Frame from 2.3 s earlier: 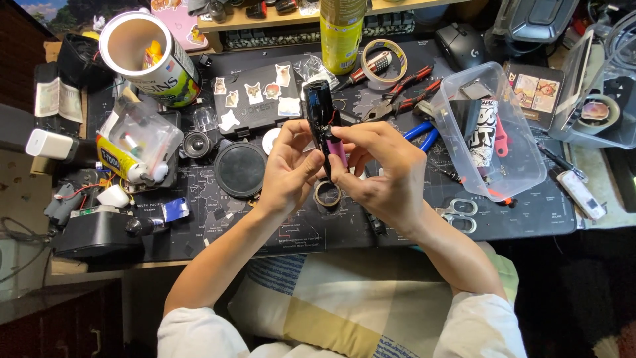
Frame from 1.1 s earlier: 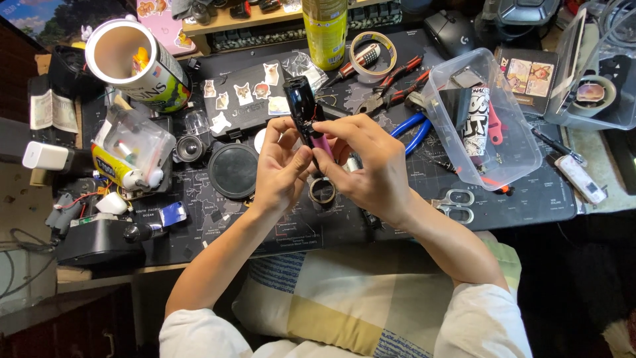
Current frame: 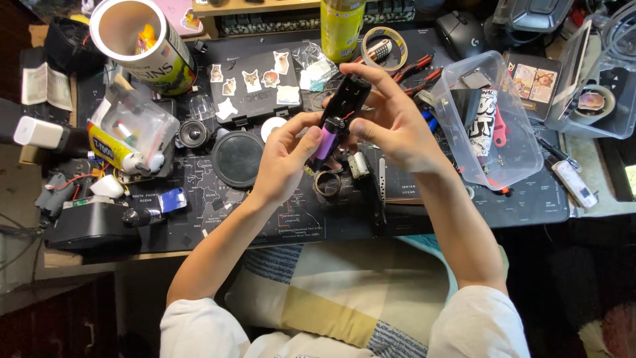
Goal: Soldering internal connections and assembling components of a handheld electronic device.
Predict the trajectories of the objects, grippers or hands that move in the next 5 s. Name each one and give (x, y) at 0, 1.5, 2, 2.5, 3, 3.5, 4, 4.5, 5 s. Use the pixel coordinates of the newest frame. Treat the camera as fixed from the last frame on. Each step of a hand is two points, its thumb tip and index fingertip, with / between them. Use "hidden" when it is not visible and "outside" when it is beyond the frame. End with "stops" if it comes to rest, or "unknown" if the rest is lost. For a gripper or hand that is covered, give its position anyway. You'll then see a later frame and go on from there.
black device housing with purple battery: (338, 117) (335, 114) (333, 110) (338, 117) (348, 111) (354, 101) (356, 108) (322, 140) (325, 142)
left hand: (319, 132)/(334, 121) (317, 135)/(321, 128) (326, 136)/(314, 102) (324, 138)/(317, 105) (321, 133)/(311, 112) (302, 121)/(306, 119) (321, 138)/(298, 103) (318, 147)/(311, 118) (322, 156)/(323, 119)
right hand: (349, 124)/(344, 70) (352, 123)/(364, 77) (351, 120)/(376, 76) (339, 127)/(370, 95) (344, 119)/(378, 89) (352, 109)/(389, 83) (358, 116)/(391, 85) (329, 153)/(345, 107) (330, 146)/(331, 129)

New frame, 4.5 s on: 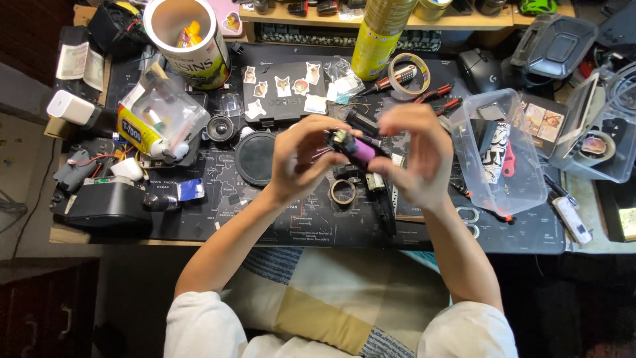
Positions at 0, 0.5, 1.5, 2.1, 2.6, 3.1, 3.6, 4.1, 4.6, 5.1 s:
black device housing with purple battery: (356, 151) (358, 153) (355, 153) (347, 169) (336, 177) (349, 153) (347, 169) (346, 167) (343, 169) (342, 170)
left hand: (352, 157)/(349, 129) (354, 165)/(357, 132) (350, 153)/(358, 123) (336, 133)/(361, 129) (348, 135)/(360, 137) (312, 136)/(374, 128) (357, 195)/(374, 146) (362, 188)/(368, 164) (368, 197)/(354, 174) (355, 200)/(343, 185)
right hand: (361, 163)/(382, 123) (361, 158)/(366, 142) (354, 157)/(362, 135) (343, 160)/(358, 129) (349, 166)/(342, 159) (379, 155)/(380, 137) (376, 165)/(378, 161) (376, 167)/(377, 160) (368, 173)/(371, 161) (369, 176)/(366, 162)

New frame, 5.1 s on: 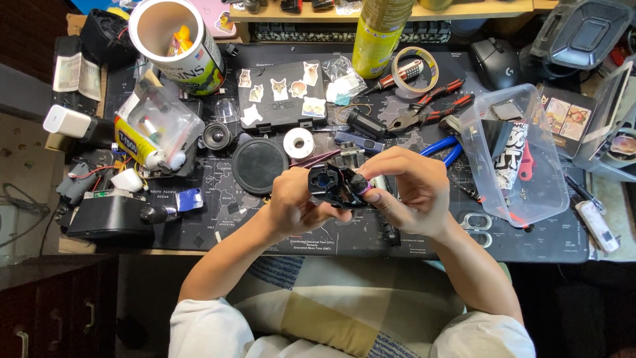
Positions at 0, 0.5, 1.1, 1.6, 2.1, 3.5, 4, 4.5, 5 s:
black device housing with purple battery: (336, 185) (335, 182) (332, 177) (332, 179) (328, 182) (333, 179) (328, 211) (335, 248) (329, 254)
left hand: (350, 217)/(339, 198) (344, 215)/(337, 189) (337, 201)/(344, 188) (339, 205)/(354, 189) (345, 206)/(350, 184) (346, 195)/(347, 165) (345, 210)/(344, 177) (332, 234)/(342, 244) (325, 238)/(342, 225)
right hand: (363, 192)/(361, 177) (365, 187)/(359, 175) (366, 190)/(366, 172) (356, 195)/(366, 184) (364, 189)/(363, 183) (351, 186)/(362, 177) (354, 195)/(366, 178) (382, 220)/(373, 225) (388, 225)/(373, 230)

